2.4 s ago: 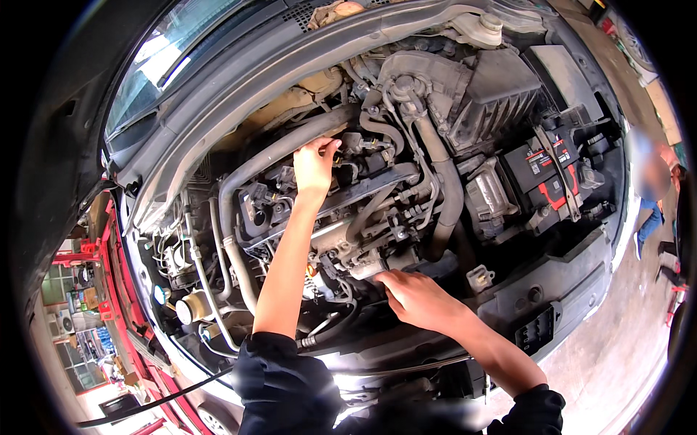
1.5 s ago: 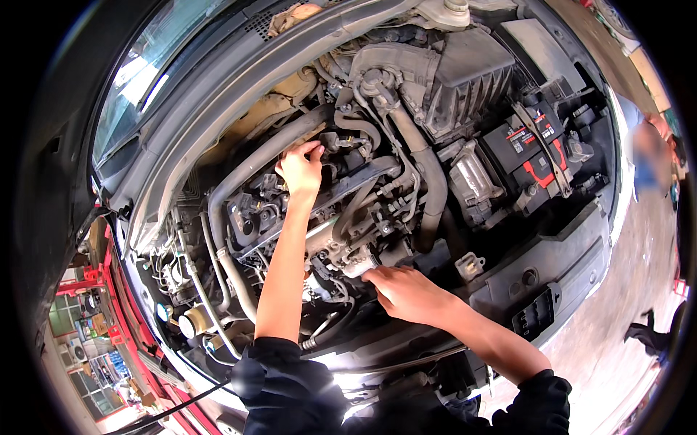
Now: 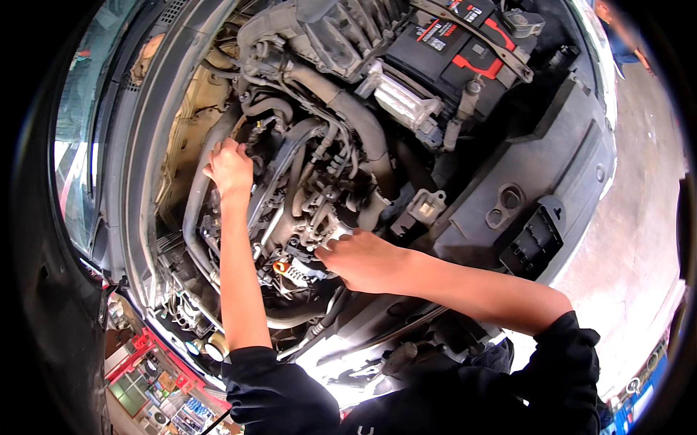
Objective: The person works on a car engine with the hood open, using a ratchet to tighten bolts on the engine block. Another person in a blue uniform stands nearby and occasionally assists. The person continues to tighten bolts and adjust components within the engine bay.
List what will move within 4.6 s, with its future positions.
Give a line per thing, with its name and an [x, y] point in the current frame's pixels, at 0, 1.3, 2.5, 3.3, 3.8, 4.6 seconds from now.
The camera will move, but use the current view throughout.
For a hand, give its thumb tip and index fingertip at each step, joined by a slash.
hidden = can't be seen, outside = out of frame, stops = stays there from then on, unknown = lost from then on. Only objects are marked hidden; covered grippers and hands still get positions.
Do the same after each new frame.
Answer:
ratchet wrench with black grip and socket extension: hidden [372, 367] [389, 434] [170, 233] [206, 171] [188, 181]
left hand: [241, 148]/[238, 147] [341, 406]/[331, 405] [348, 395]/[345, 392] [235, 271]/[237, 266] [227, 219]/[221, 221] [223, 222]/[216, 224]
right hand: [349, 270]/[333, 255] [379, 367]/[365, 363] [369, 432]/[345, 420] [166, 290]/[169, 235] [183, 245]/[193, 218] [192, 236]/[196, 215]

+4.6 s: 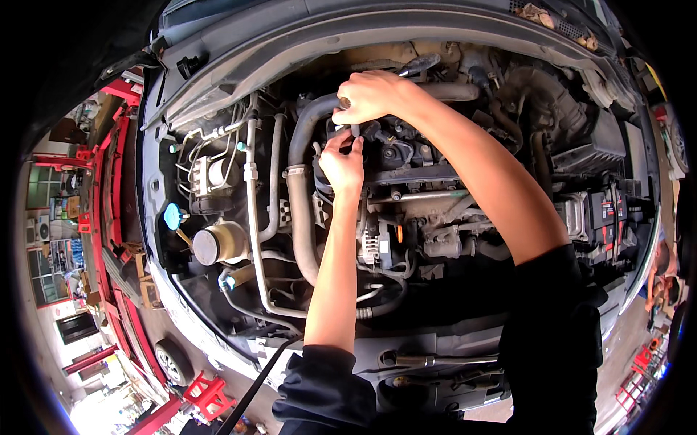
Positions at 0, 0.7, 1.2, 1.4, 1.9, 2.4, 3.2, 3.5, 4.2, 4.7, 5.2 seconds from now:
ratchet wrench with black grip and socket extension: [390, 78] [392, 157] [403, 86] [401, 157] [396, 115] [402, 110] [403, 100] [415, 146] [401, 81] [350, 177] [393, 86]
left hand: [360, 138]/[347, 131] [355, 128]/[344, 125] [357, 123]/[346, 120] [356, 120]/[346, 117] [364, 116]/[354, 110] [358, 119]/[352, 115] [356, 120]/[356, 114] [363, 121]/[360, 109] [372, 109]/[370, 113] [372, 97]/[359, 109] [371, 104]/[368, 109]
right hand: [339, 117]/[357, 106] [308, 118]/[350, 102] [320, 126]/[344, 99] [318, 114]/[357, 115] [322, 106]/[360, 109] [318, 111]/[346, 104] [349, 116]/[367, 98] [366, 125]/[385, 138] [414, 85]/[403, 77] [353, 190]/[362, 185] [401, 97]/[406, 90]

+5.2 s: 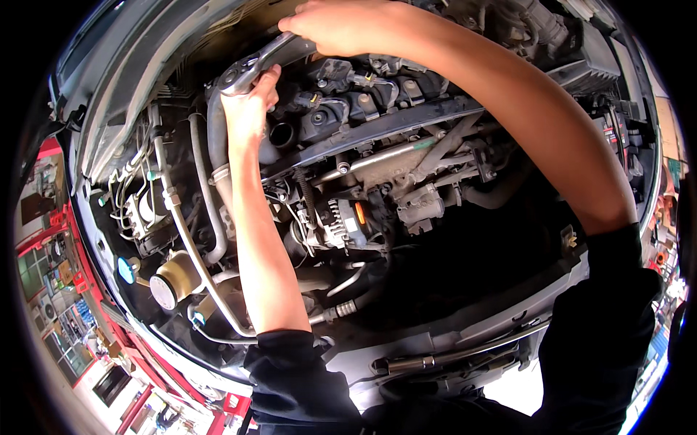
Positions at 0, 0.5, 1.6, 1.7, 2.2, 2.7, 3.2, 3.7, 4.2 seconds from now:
ratchet wrench with black grip and socket extension: [296, 35] [306, 156] [340, 67] [333, 123] [309, 32] [342, 86] [313, 34] [332, 85] [337, 95]
left hand: [278, 65]/[275, 73] [285, 64]/[268, 70] [265, 87]/[249, 82] [261, 91]/[244, 90] [265, 91]/[249, 88] [268, 91]/[251, 99] [266, 90]/[255, 85] [275, 86]/[275, 83] [273, 78]/[248, 73]
right hand: [309, 44]/[315, 33] [289, 161]/[300, 152] [248, 91]/[273, 79] [231, 107]/[270, 92] [252, 82]/[255, 73] [246, 103]/[268, 78] [258, 78]/[246, 73] [255, 96]/[269, 86] [258, 97]/[265, 89]

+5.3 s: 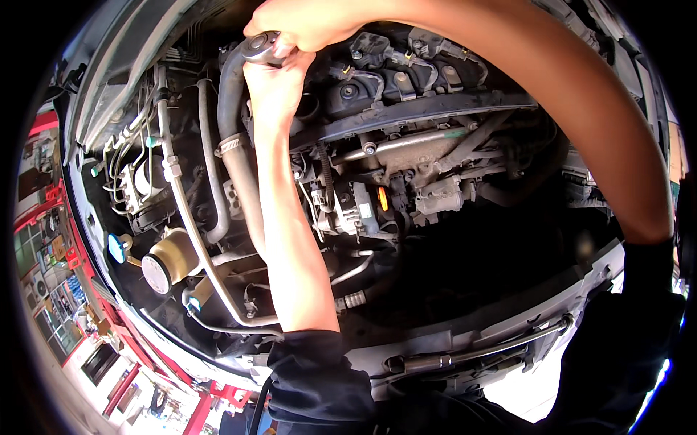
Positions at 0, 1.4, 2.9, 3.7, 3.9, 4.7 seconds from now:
ratchet wrench with black grip and socket extension: [348, 24] [350, 14] outside [379, 38] [377, 45] outside
left hand: [313, 44]/[300, 42] [320, 42]/[315, 42] [281, 1]/[271, 31] [300, 12]/[294, 30] [297, 11]/[290, 30] [276, 6]/[271, 30]
right hand: [276, 51]/[283, 44] [307, 47]/[277, 38] [370, 32]/[376, 9] [415, 58]/[422, 54] [413, 62]/[418, 58] outside

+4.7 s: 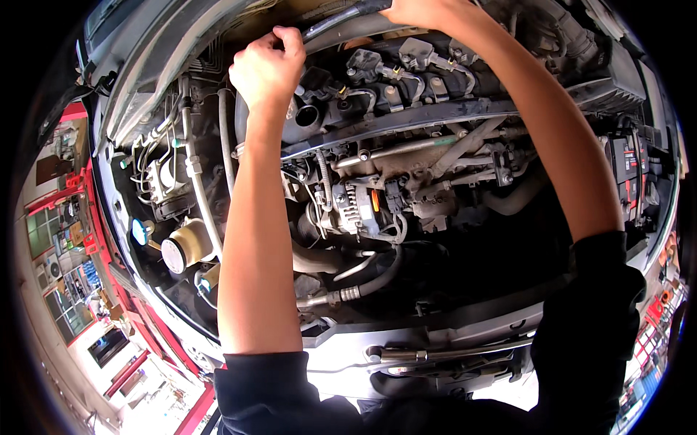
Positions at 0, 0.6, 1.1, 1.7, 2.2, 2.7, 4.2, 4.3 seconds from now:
ratchet wrench with black grip and socket extension: [354, 11] [366, 27] [374, 40] [371, 52] [361, 15] [371, 37] [438, 33] [437, 33]
left hand: [283, 29]/[281, 49] [295, 31]/[291, 48] [296, 32]/[293, 46] [294, 37]/[294, 46] [282, 27]/[278, 43] [288, 32]/[290, 41] outside/[355, 12] outside/[355, 13]
right hand: [393, 11]/[402, 1] [414, 28]/[427, 28] [419, 48]/[433, 42] [415, 64]/[428, 58] [403, 23]/[409, 13] [417, 43]/[427, 31] [475, 44]/[481, 27] [474, 46]/[479, 28]

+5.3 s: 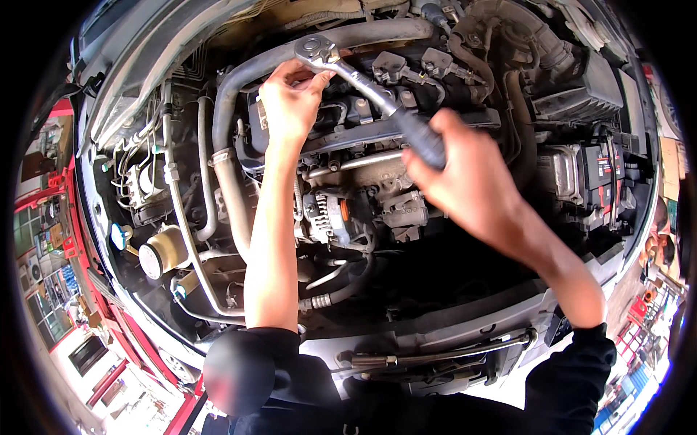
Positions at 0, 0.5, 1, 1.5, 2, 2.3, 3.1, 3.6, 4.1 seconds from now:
ratchet wrench with black grip and socket extension: [390, 107] [344, 130] [402, 48] [404, 59] [416, 87] [421, 55] [404, 54] [398, 104] [407, 93]
left hand: [329, 71]/[318, 62] [333, 71]/[323, 65] [333, 73]/[326, 65] [340, 75]/[334, 69] [330, 76]/[326, 65] [349, 67]/[335, 54] [325, 71]/[318, 69] [325, 72]/[320, 66] [335, 67]/[326, 65]
right hand: [417, 162]/[437, 150] [360, 216]/[372, 196] [319, 69]/[324, 39] [339, 66]/[323, 46] [329, 78]/[331, 49] [331, 70]/[357, 52] [310, 74]/[324, 61] [296, 73]/[331, 73] [308, 60]/[336, 62]

